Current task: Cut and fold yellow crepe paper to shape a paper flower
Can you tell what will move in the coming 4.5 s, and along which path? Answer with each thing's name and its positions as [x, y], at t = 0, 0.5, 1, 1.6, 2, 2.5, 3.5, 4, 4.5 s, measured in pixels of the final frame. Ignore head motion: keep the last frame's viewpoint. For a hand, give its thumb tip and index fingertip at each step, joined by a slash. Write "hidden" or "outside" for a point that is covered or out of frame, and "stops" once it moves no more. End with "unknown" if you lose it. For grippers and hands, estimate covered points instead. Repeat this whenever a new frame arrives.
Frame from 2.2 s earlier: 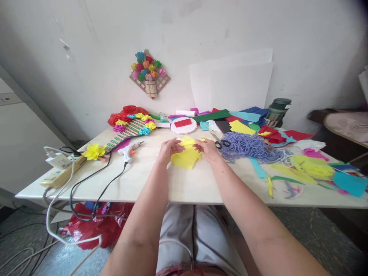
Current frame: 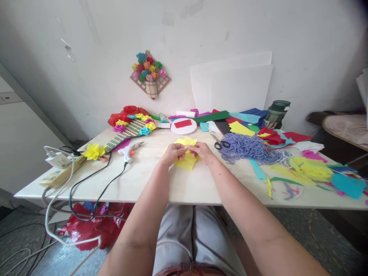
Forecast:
left hand: [189, 148]/[186, 153] [192, 151]/[187, 156] [191, 151]/[187, 155] [190, 150]/[185, 155] [193, 148]/[188, 153] [191, 147]/[186, 150] [188, 141]/[187, 145] [189, 145]/[187, 147] [191, 145]/[189, 148]
right hand: [189, 146]/[191, 150] [189, 147]/[194, 152] [190, 144]/[193, 150] [190, 144]/[189, 147] [191, 144]/[189, 146] [190, 143]/[189, 145] [196, 137]/[195, 143] [190, 143]/[189, 143] [191, 142]/[192, 146]

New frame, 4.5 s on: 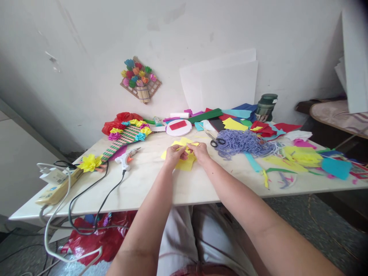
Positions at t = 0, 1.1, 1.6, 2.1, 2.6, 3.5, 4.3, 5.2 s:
narrow folded yellow crepe paper: [187, 146] [182, 145] [179, 146] [184, 139] [194, 137] hidden [199, 144] hidden
yellow crepe paper square: [184, 156] [184, 156] [184, 156] [184, 156] [184, 156] [183, 151] [183, 151] [184, 147]
left hand: [187, 146]/[185, 150] [181, 146]/[181, 148] [178, 142]/[177, 148] [176, 141]/[177, 143] [174, 148]/[168, 143] [175, 148]/[171, 146] [176, 150]/[171, 149] [174, 142]/[168, 139]
right hand: [187, 143]/[188, 147] [187, 143]/[187, 146] [183, 148]/[183, 152] [192, 142]/[190, 141] [196, 140]/[196, 141] unknown

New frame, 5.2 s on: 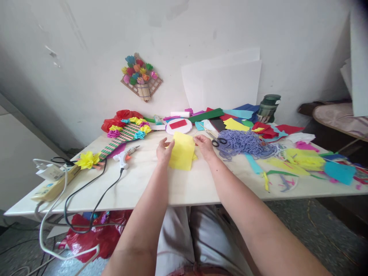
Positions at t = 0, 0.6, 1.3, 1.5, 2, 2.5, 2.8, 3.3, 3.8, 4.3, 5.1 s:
yellow crepe paper square: [183, 146] [183, 145] [178, 147] [179, 147] [186, 146] [184, 152] [181, 148] [182, 148] [183, 154] [185, 157] [186, 157]
left hand: [173, 141]/[167, 138] [174, 141]/[173, 143] [168, 140]/[168, 142] [169, 140]/[170, 143] [176, 145]/[173, 149] [179, 143]/[177, 145] [174, 141]/[172, 144] [173, 140]/[173, 143] [169, 138]/[176, 144] [180, 148]/[177, 152] [182, 150]/[179, 152]
right hand: [194, 138]/[194, 140] [196, 135]/[194, 139] [191, 144]/[186, 139] [188, 148]/[185, 143] [193, 139]/[193, 139] [189, 141]/[189, 143] [189, 142]/[191, 144] [190, 141]/[191, 143] [189, 145]/[191, 146] [190, 148]/[190, 148] [189, 149]/[190, 148]

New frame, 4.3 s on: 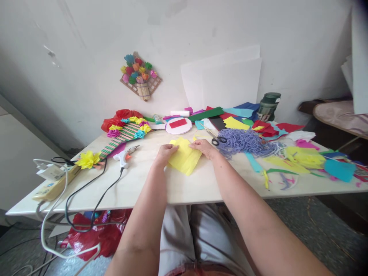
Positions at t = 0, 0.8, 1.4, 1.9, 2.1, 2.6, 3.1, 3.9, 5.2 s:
left hand: [179, 147]/[176, 151] [182, 149]/[178, 151] [182, 151]/[180, 152] [181, 150]/[183, 146] [181, 150]/[183, 148] [181, 150]/[182, 147] [180, 150]/[181, 146] [180, 151]/[182, 148] [181, 148]/[183, 147]

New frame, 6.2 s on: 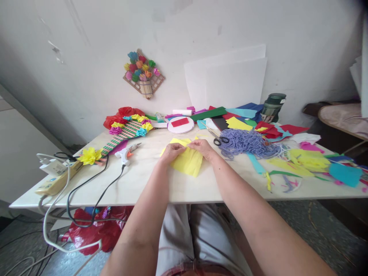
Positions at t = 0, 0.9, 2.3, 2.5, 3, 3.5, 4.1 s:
yellow crepe paper square: [188, 159] [188, 157] [185, 151] stops
left hand: [186, 149]/[184, 151] [185, 148]/[178, 151] [181, 143]/[177, 145] [182, 144]/[181, 144] [181, 144]/[180, 149] [182, 144]/[180, 147] [182, 143]/[180, 146]

